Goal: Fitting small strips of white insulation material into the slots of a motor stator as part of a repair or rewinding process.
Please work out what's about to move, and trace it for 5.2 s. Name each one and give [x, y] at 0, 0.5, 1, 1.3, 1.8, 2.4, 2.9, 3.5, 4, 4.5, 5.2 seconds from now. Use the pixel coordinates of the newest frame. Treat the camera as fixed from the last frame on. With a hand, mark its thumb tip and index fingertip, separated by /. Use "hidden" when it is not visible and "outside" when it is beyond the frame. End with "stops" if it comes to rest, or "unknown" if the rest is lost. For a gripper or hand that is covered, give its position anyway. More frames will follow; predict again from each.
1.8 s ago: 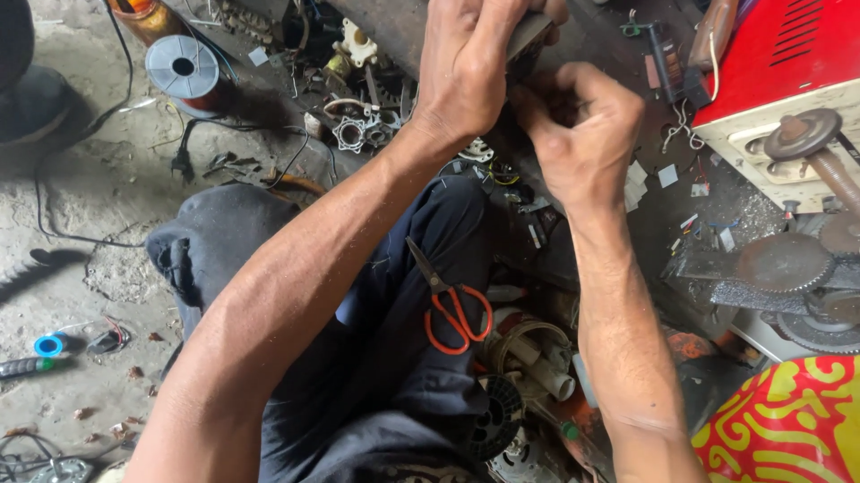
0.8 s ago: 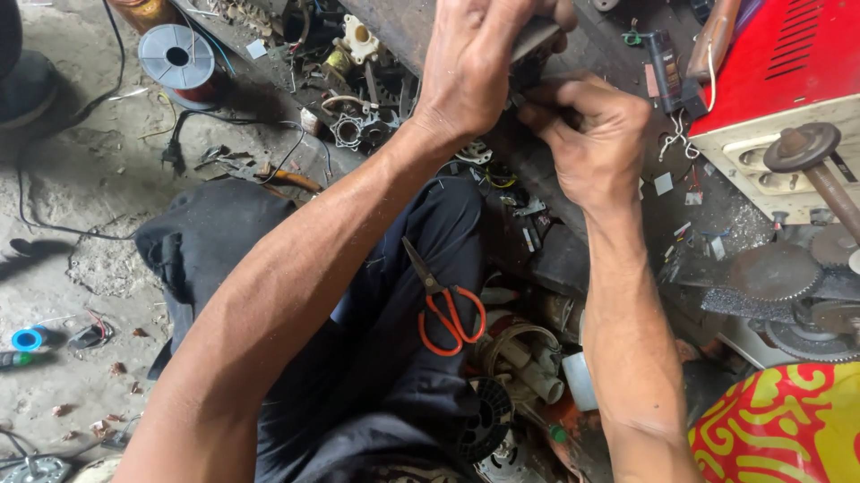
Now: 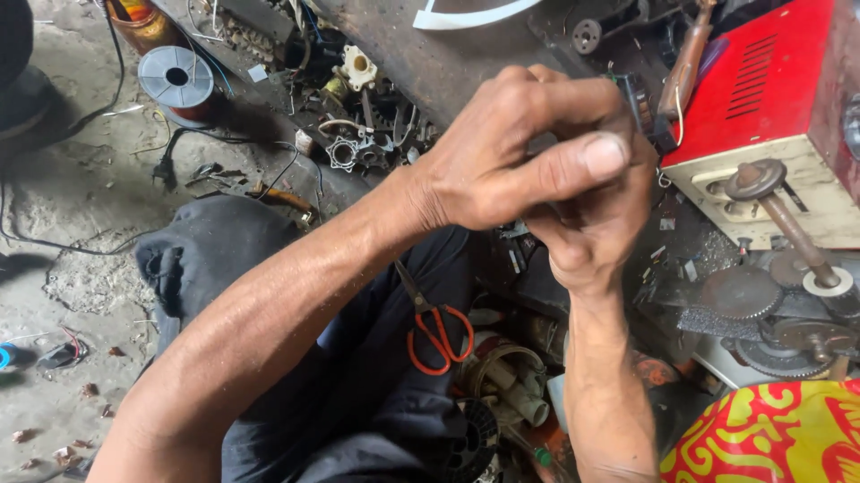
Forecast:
metal motor stator: [554, 154] [569, 183] [576, 196] hidden hidden hidden [509, 120] stops
orange-handled scissors: [430, 319] [430, 319] [430, 319] [430, 319] [430, 319] [430, 319] [430, 319] [430, 319] [502, 319] [479, 336] [478, 335]
small white insulation piece: hidden hidden hidden hidden hidden [593, 215] [536, 253] [468, 271] [455, 257] stops
left hand: [616, 151]/[608, 169] [625, 218]/[618, 188] [631, 232]/[608, 207] [647, 176]/[597, 183] [625, 72]/[550, 112] [596, 100]/[594, 67] [521, 262]/[530, 256] [470, 270]/[467, 267] [454, 256]/[452, 265] stops
right hand: [545, 231]/[550, 117] [548, 242]/[572, 151] [566, 247]/[597, 132] [553, 232]/[590, 142] [591, 212]/[598, 197] [598, 224]/[610, 206] [540, 257]/[547, 242] [442, 330]/[460, 312] [459, 347]/[469, 330] [469, 346]/[454, 355] [467, 347]/[455, 353]

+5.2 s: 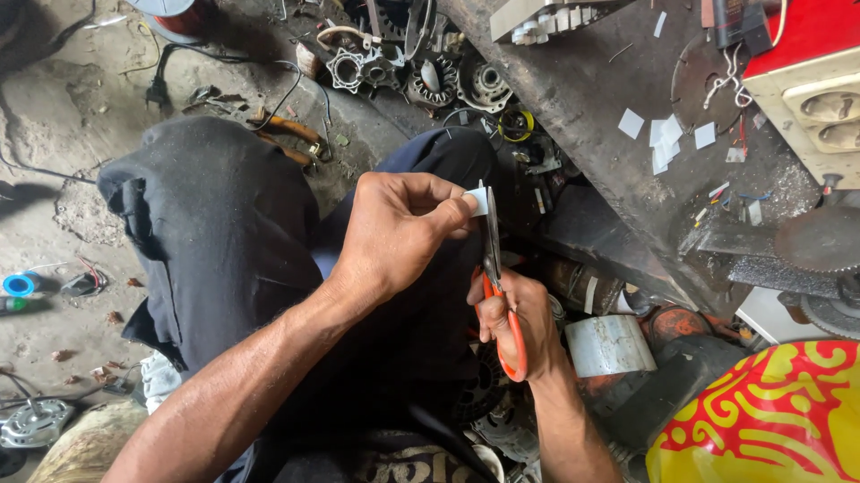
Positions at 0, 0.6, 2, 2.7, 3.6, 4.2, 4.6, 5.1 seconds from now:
metal motor stator: [551, 13] [551, 13] [551, 13] [551, 13] hidden hidden outside [596, 2]
orange-handled scissors: [496, 286] [494, 285] [446, 255] stops
small white insulation piece: [477, 201] [474, 202] hidden [589, 106] hidden hidden [558, 42] hidden
left hand: [468, 202]/[474, 206] [468, 205]/[473, 208] [485, 239]/[490, 198] [738, 11]/outside outside outside outside [814, 102]/[714, 42]
right hand: [482, 299]/[469, 304] [478, 298]/[471, 306] [484, 247]/[492, 219] [580, 118]/[601, 99] [574, 42]/[575, 49] [560, 46]/[566, 46] [565, 59]/[599, 26] [543, 118]/outside

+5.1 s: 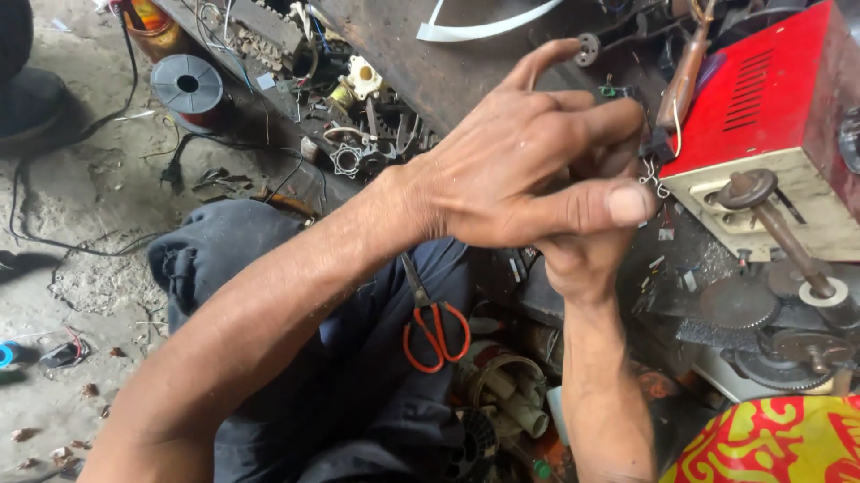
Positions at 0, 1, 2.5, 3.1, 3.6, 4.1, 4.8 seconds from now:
metal motor stator: [540, 128] [532, 159] hidden [549, 200] [558, 204] [552, 206] [563, 227]
small white insulation piece: hidden hidden [589, 217] [564, 235] [535, 234] hidden hidden
left hand: [638, 211]/[602, 169] [576, 38]/[601, 117] [593, 216]/[574, 240] [586, 121]/[593, 199] [587, 155]/[601, 198] [574, 153]/[598, 201] [586, 235]/[608, 223]
right hand: [505, 206]/[562, 134] [531, 205]/[531, 201] [584, 222]/[602, 206] [563, 242]/[577, 227] [541, 240]/[546, 241] [540, 234]/[551, 237] [540, 232]/[554, 250]

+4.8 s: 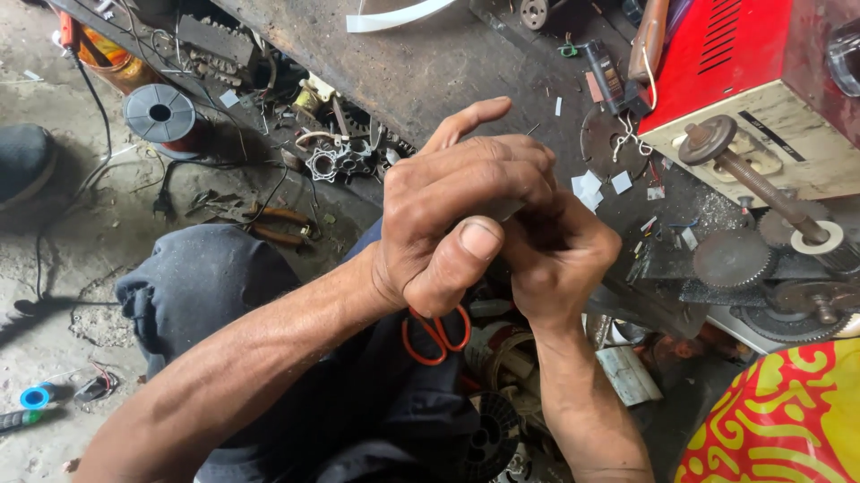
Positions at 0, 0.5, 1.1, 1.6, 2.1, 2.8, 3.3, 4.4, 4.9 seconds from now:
metal motor stator: [497, 215] [481, 203] [507, 237] [508, 255] [499, 220] [488, 177] hidden [497, 196] [497, 201]
small white insulation piece: hidden hidden hidden hidden hidden [572, 219] [555, 210] [484, 230] [486, 227]
left hand: [485, 230]/[540, 204] [445, 180]/[524, 188] [465, 212]/[550, 250] [500, 291]/[549, 273] [520, 182]/[544, 194] [550, 175]/[532, 195] [552, 208]/[528, 234] [513, 125]/[522, 199] [503, 130]/[518, 200]
right hand: [500, 216]/[519, 232] [485, 224]/[499, 214] [499, 275]/[567, 194] [516, 294]/[547, 226] [522, 240]/[582, 172] [574, 219]/[578, 214] [545, 219]/[570, 194] [498, 233]/[499, 235] [504, 228]/[507, 233]

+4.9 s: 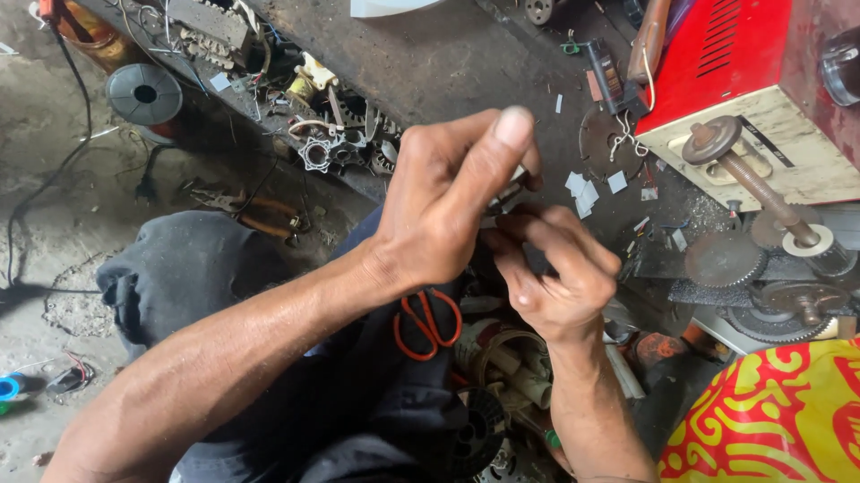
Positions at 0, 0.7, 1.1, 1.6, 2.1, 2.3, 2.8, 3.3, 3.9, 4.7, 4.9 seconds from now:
metal motor stator: [505, 195] [509, 191] [512, 189] [488, 190] [517, 208] hidden hidden hidden hidden hidden hidden
left hand: [518, 122]/[524, 195] [517, 183]/[538, 200] [500, 144]/[532, 196] [480, 113]/[526, 193] [506, 154]/[528, 211] [529, 217]/[520, 254] [525, 234]/[514, 250] [507, 213]/[500, 247] [537, 150]/[534, 199] [575, 220]/[553, 231] [558, 211]/[540, 233]
right hand: [504, 224]/[508, 229] [509, 221]/[517, 222] [520, 231]/[503, 235] [501, 226]/[498, 224] [500, 246]/[525, 221] [514, 267]/[565, 178] [505, 286]/[546, 209] [489, 264]/[524, 226] [529, 232]/[586, 167] [565, 218]/[574, 226] [553, 228]/[587, 196]

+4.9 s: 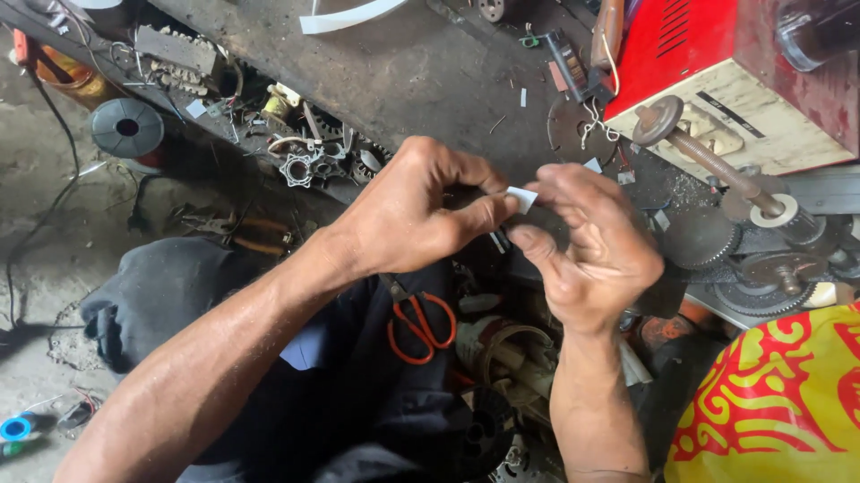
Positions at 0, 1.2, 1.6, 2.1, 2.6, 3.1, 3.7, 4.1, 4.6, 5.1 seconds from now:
metal motor stator: hidden [438, 193] [440, 200] hidden hidden hidden hidden hidden hidden [427, 131]
small white insulation piece: [521, 199] [440, 239] [461, 227] [487, 212] [514, 196] [497, 206] [503, 189] [499, 165] [494, 159] [434, 182]
left hand: [519, 203]/[505, 227] [458, 84]/[454, 197] [464, 95]/[439, 195] [467, 131]/[441, 205] [488, 190]/[474, 206] [491, 207]/[483, 222] [505, 182]/[500, 204] [498, 47]/[424, 89] [481, 83]/[469, 107] [414, 28]/[470, 121]
right hand: [519, 220]/[550, 185] [451, 242]/[452, 234] [450, 238]/[453, 235] [462, 246]/[483, 240] [515, 205]/[542, 191] [491, 214]/[505, 191] [511, 201]/[514, 179] [499, 172]/[507, 157] [492, 165]/[499, 156] [440, 186]/[448, 181]

